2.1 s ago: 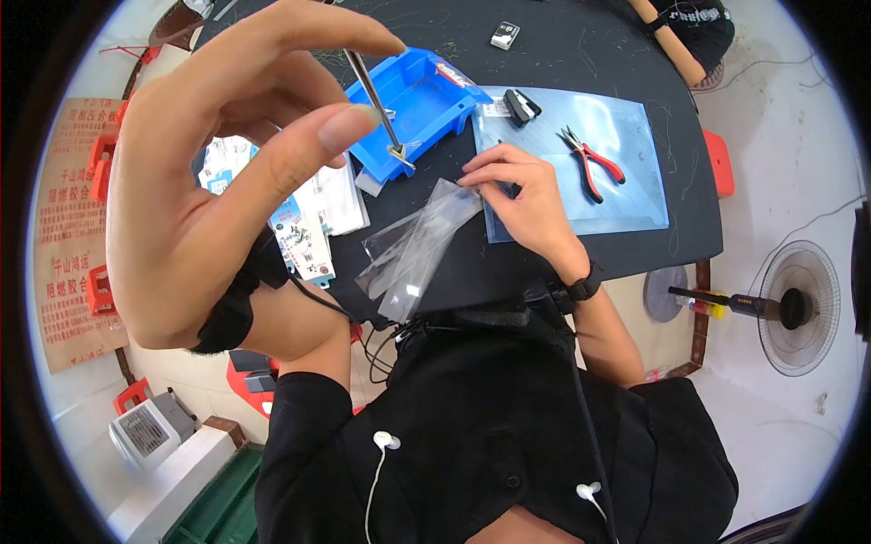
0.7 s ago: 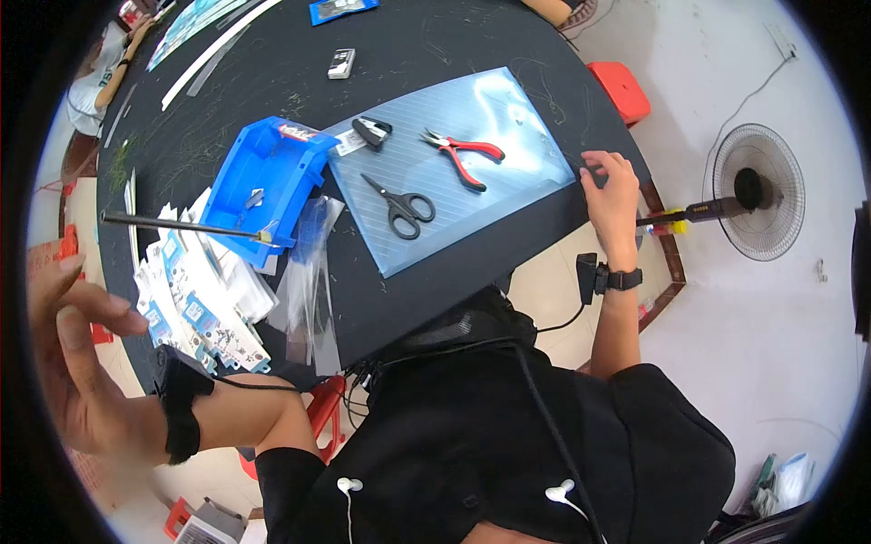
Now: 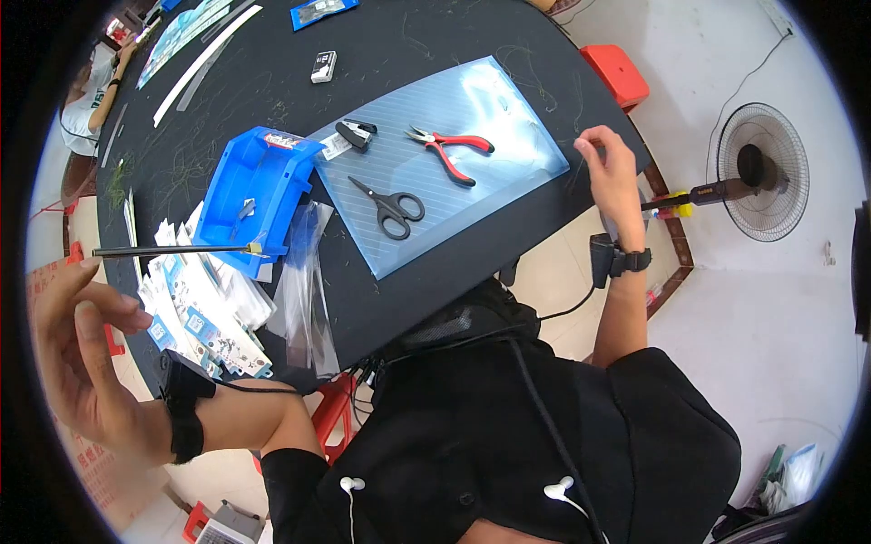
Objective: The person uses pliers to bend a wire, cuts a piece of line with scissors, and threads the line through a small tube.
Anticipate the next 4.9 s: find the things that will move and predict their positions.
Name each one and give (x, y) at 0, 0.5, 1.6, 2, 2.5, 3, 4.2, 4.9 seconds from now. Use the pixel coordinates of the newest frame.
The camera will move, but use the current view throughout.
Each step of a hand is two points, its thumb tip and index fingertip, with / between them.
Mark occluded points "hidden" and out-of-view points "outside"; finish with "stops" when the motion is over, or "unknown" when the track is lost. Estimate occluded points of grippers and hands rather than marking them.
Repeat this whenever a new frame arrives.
thin green line with hook: hidden (522, 51) (119, 70) (119, 90) (103, 122) hidden hidden hidden
left hand: (87, 312)/(94, 270) (67, 300)/(69, 258) (289, 309)/(258, 295) (310, 301)/(278, 276) (186, 243)/(146, 253) unknown
right hand: (580, 143)/(583, 142) (518, 69)/(520, 70) unknown

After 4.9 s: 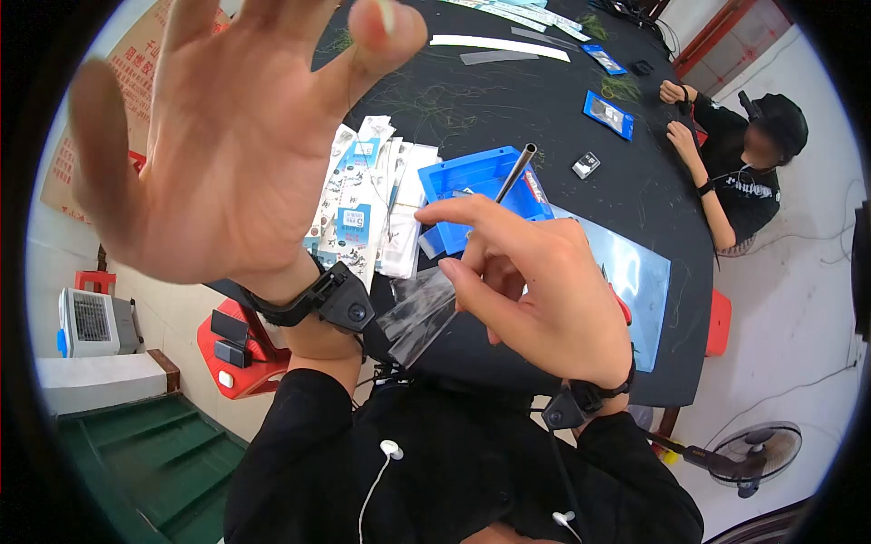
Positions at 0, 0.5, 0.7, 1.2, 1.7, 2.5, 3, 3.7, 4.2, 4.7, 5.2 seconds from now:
thin green line with hook: hidden hidden hidden (339, 167) (359, 197) (654, 240) (660, 217) (638, 291) (654, 254) (638, 240) (672, 243)
right hand: (453, 278)/(426, 228) (409, 269)/(409, 200) (397, 254)/(408, 199) (383, 237)/(388, 209) (392, 235)/(388, 227) (675, 247)/(677, 248) (656, 217)/(658, 214) (630, 283)/(644, 275) (660, 264)/(667, 264) (668, 254)/(667, 249) (587, 316)/(607, 308)

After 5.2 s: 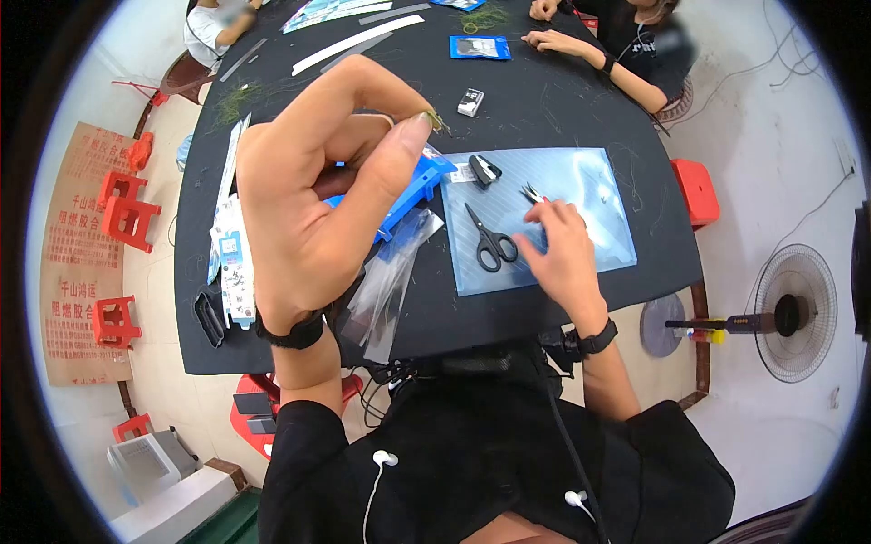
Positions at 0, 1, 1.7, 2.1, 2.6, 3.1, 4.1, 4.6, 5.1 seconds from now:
red-handled pliers: (540, 203) (603, 94) (468, 58) (468, 61) (467, 59) (466, 58) (419, 87) (425, 88) (441, 105)
thin green line with hook: (435, 121) (393, 88) (346, 56) (354, 61) (352, 60) (349, 58) (347, 50) (363, 50) (390, 62)
left hand: (408, 132)/(410, 118) (375, 78)/(386, 71) (328, 60)/(329, 54) (313, 53)/(325, 65) (324, 70)/(330, 67) (310, 63)/(328, 67) (327, 66)/(335, 58) (339, 75)/(347, 68) (350, 76)/(366, 83)
right hand: (520, 239)/(536, 222) (561, 125)/(576, 10) (434, 97)/outside (438, 99)/(439, 10) (427, 95)/(451, 14) (439, 77)/(442, 12) (419, 87)/(401, 123) (465, 49)/(417, 161) (455, 68)/(447, 161)

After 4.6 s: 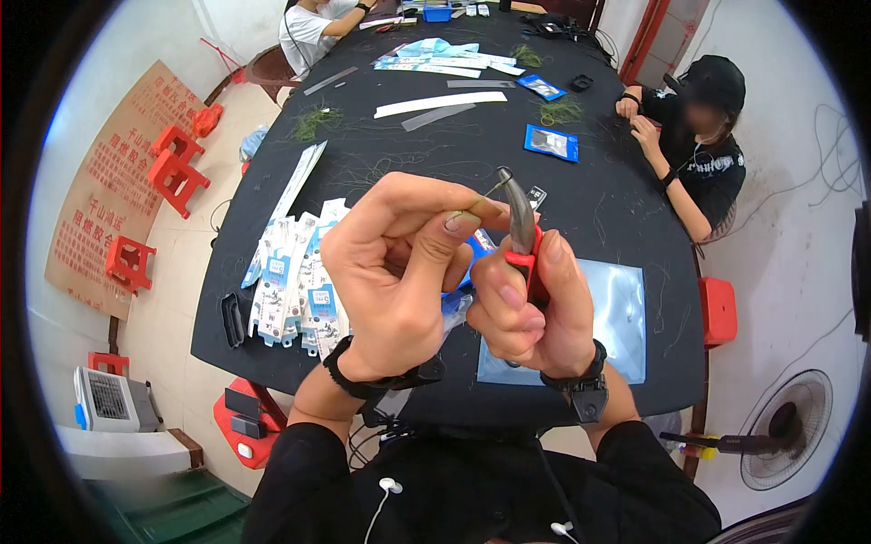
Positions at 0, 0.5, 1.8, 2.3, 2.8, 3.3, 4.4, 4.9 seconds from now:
red-handled pliers: (525, 248) (529, 256) (559, 225) (555, 227) (559, 226) (569, 224) stops
thin green line with hook: (485, 194) (500, 205) (474, 198) (475, 195) (480, 193) (489, 192) (501, 204) (497, 200)
left hand: (459, 212)/(466, 204) (467, 214)/(475, 218) (452, 202)/(462, 174) (442, 200)/(454, 170) (456, 196)/(468, 172) (465, 199)/(473, 175) (469, 219)/(478, 198) (467, 215)/(476, 189)
right hand: (565, 223)/(501, 305) (548, 221)/(522, 308) (543, 247)/(556, 180) (548, 255)/(555, 182) (537, 246)/(562, 180) (550, 244)/(568, 187) (554, 240)/(570, 186) (546, 241)/(566, 185)

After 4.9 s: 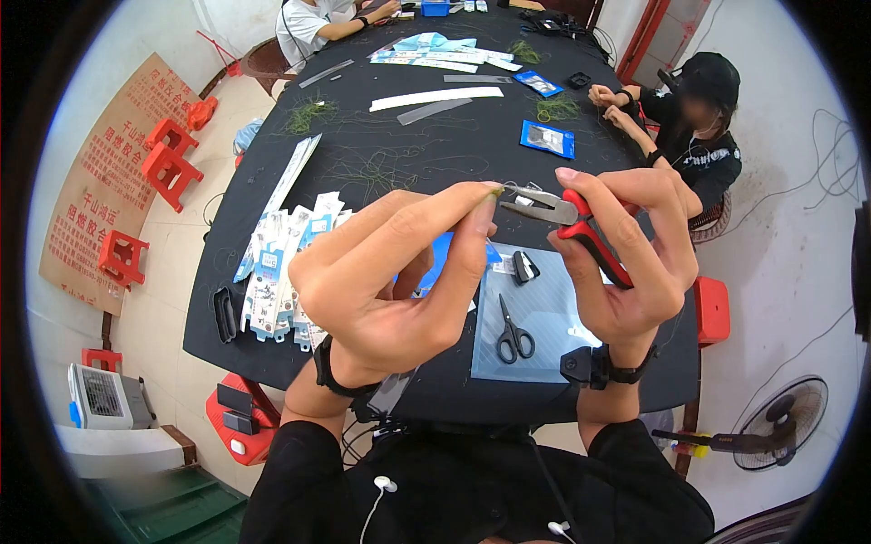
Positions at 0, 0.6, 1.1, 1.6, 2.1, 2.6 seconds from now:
red-handled pliers: (574, 218) (571, 217) (554, 216) (546, 224) (548, 220) (549, 217)
thin green line with hook: (498, 192) (497, 188) (493, 177) (500, 178) (503, 171) (506, 169)
left hand: (467, 207)/(477, 181) (468, 209)/(475, 183) (465, 196)/(475, 170) (464, 206)/(484, 168) stops
right hand: (547, 235)/(569, 178) (553, 237)/(572, 176) (530, 232)/(556, 187) (519, 229)/(549, 188) (517, 227)/(551, 186) (523, 223)/(554, 184)

